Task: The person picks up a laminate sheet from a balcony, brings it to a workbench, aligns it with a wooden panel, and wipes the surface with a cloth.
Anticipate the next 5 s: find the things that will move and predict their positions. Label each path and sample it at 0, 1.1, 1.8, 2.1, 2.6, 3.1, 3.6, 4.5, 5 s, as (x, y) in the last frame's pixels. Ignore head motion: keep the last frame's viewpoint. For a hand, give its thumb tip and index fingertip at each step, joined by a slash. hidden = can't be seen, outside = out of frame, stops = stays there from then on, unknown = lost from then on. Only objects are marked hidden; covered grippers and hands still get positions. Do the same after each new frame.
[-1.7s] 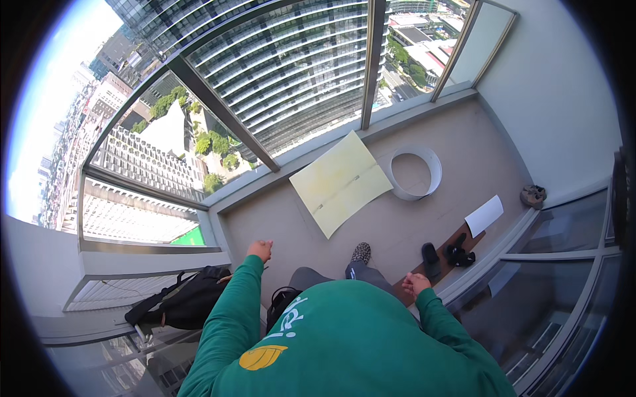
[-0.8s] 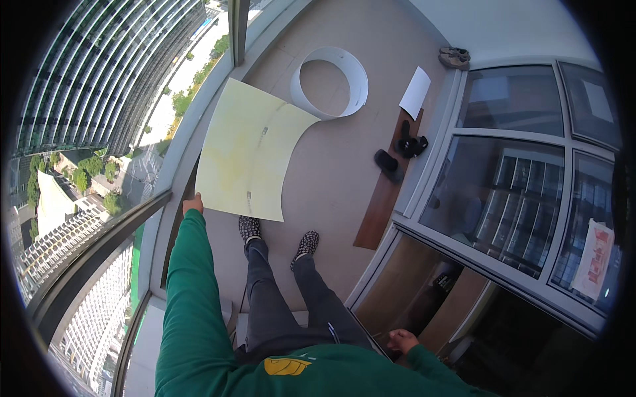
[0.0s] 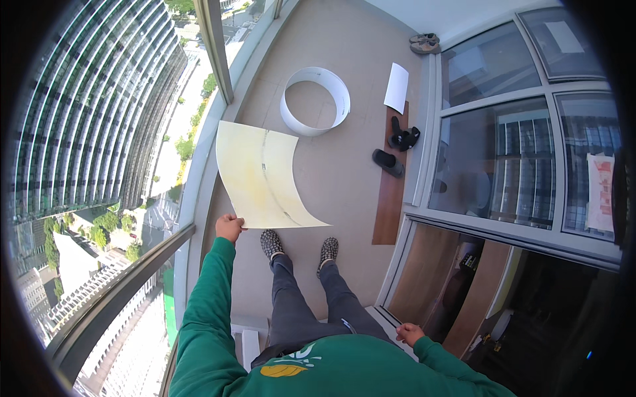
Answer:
white laminate sheet with yellow back: (260, 179) (458, 281) (503, 323) (527, 321) (529, 337) (543, 319) (545, 322) (553, 316) (535, 338)
left hand: (241, 219)/(240, 220) (424, 303)/(417, 297) (481, 284)/(480, 288) (484, 272)/(477, 274) (515, 283)/(504, 289) (534, 307)/(531, 306) (550, 305)/(545, 308) (573, 314)/(573, 313) (557, 327)/(554, 329)
right hand: (397, 329)/(396, 330) (391, 319)/(396, 308) (464, 335)/(460, 338) (497, 338)/(494, 338) (523, 362)/(526, 358) (564, 336)/(563, 338) (570, 341)/(572, 343) (568, 349)/(567, 349) (523, 373)/(518, 376)

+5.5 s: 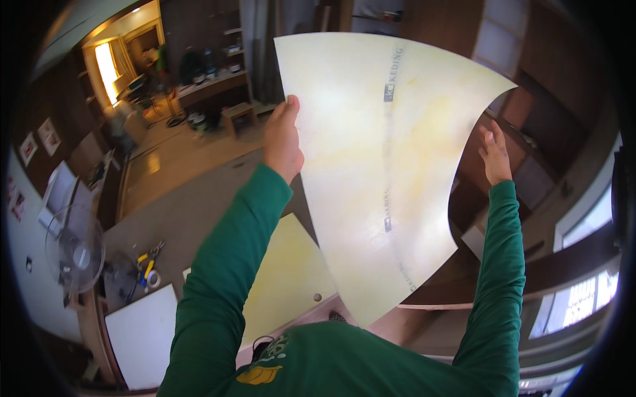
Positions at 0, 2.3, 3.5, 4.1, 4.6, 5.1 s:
white laminate sheet with yellow back: (383, 159) (485, 317) (494, 322) (461, 341) (490, 336) (456, 322)
left hand: (292, 95)/(300, 96) (533, 358)/(559, 317) (476, 324)/(497, 297) (391, 233)/(376, 219) (294, 303)/(297, 300) (310, 350)/(318, 344)
right hand: (489, 131)/(490, 124) (572, 342)/(563, 323) (589, 322)/(571, 307) (579, 337)/(562, 327) (565, 305)/(547, 308) (489, 320)/(485, 309)

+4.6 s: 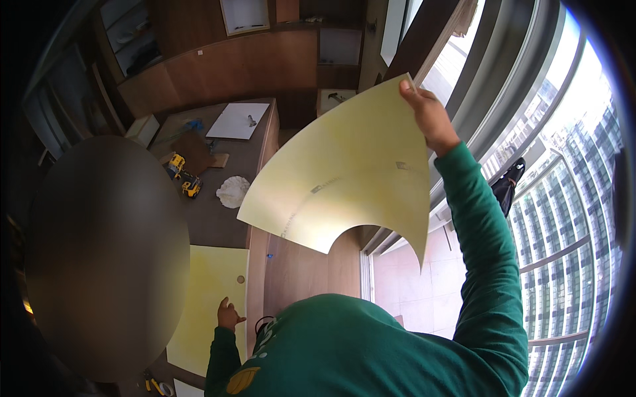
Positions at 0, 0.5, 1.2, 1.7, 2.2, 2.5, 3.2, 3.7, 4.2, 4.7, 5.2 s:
white laminate sheet with yellow back: (353, 179) (317, 197) (367, 257) (341, 259) (324, 176) (301, 175) (272, 249) (249, 260) (257, 230) (290, 207) (291, 118)
left hand: (232, 302)/(233, 299) (270, 322)/(274, 311) (315, 222)/(325, 234) (323, 239)/(326, 236) (275, 158)/(275, 144) (264, 159)/(268, 151) (159, 248)/(196, 218) (128, 299)/(141, 260) (204, 338)/(188, 314) (271, 281)/(245, 253) (271, 186)/(266, 169)
right hand: (399, 89)/(389, 109) (343, 168)/(336, 164) (322, 265)/(319, 240) (359, 243)/(354, 236) (364, 314)/(370, 316) (369, 321)/(368, 332) (352, 236)/(355, 211) (372, 179)/(371, 158) (356, 132)/(377, 120) (358, 142)/(386, 128) (401, 110)/(444, 52)

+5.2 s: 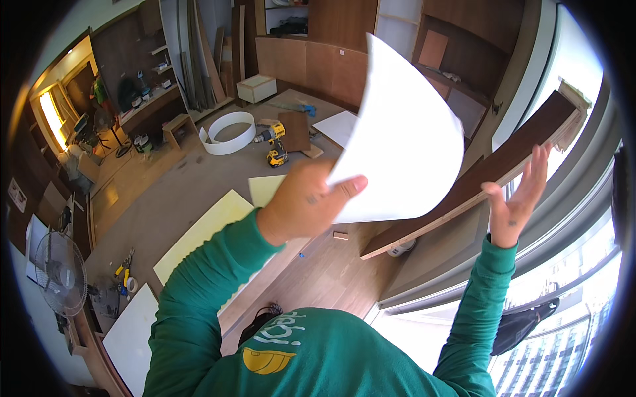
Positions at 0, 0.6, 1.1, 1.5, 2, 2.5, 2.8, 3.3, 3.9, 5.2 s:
white laminate sheet with yellow back: (402, 144) (350, 97) (237, 49) (170, 85) (207, 115) (207, 114) (214, 133) (203, 188) (199, 225) (198, 249)
left hand: (361, 183)/(363, 170) (163, 52)/(211, 28) (70, 121)/(81, 95) (99, 147)/(101, 136) (123, 181)/(130, 173) (155, 164)/(133, 160) (167, 193)/(147, 193) (190, 266)/(190, 273) (196, 302)/(195, 303) (200, 323)/(201, 325)
right hand: (485, 187)/(540, 155) (469, 181)/(436, 156) (412, 70)/(399, 70) (307, 29)/(315, 30) (263, 35)/(267, 32) (247, 61)/(250, 50) (237, 74)/(238, 61) (202, 116)/(200, 103) (193, 151)/(181, 143) (195, 172)/(183, 168)

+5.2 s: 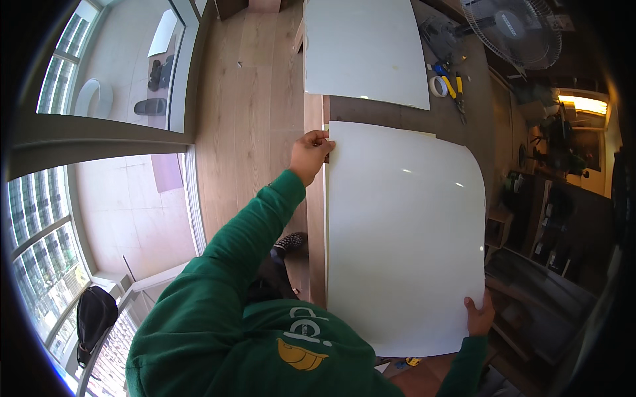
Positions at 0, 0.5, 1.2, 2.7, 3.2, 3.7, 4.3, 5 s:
white laminate sheet with yellow back: (407, 238) (414, 233) (406, 230) (408, 221) (405, 221) (405, 219) (404, 221) (404, 225)
right hand: (467, 299)/(482, 286) (473, 305)/(488, 293) (472, 311)/(487, 301) (479, 300)/(497, 288) stops

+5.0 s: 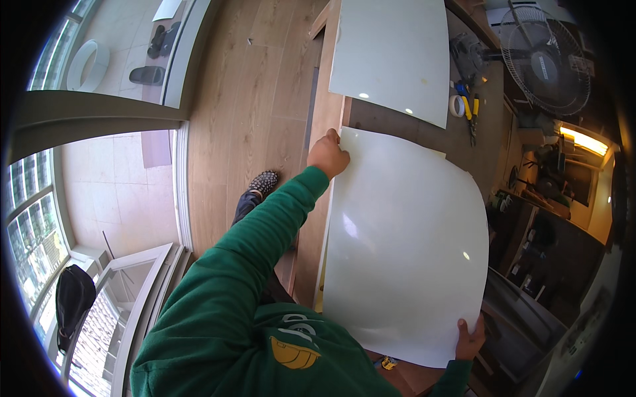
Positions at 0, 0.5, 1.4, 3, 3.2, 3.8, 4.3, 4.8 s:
white laminate sheet with yellow back: (407, 246) (411, 247) (396, 253) (394, 259) (391, 258) (389, 254) stops
left hand: (342, 152)/(334, 140) (344, 141)/(346, 126) (344, 246)/(332, 245) (345, 250)/(330, 243) (343, 250)/(329, 243) (339, 248)/(326, 236) stops
right hand: (462, 320)/(477, 311) (462, 320)/(475, 312) (455, 315)/(468, 307) (451, 326)/(468, 316) (449, 323)/(465, 313) (444, 321)/(460, 310) (444, 318)/(460, 307) (444, 314)/(459, 305)

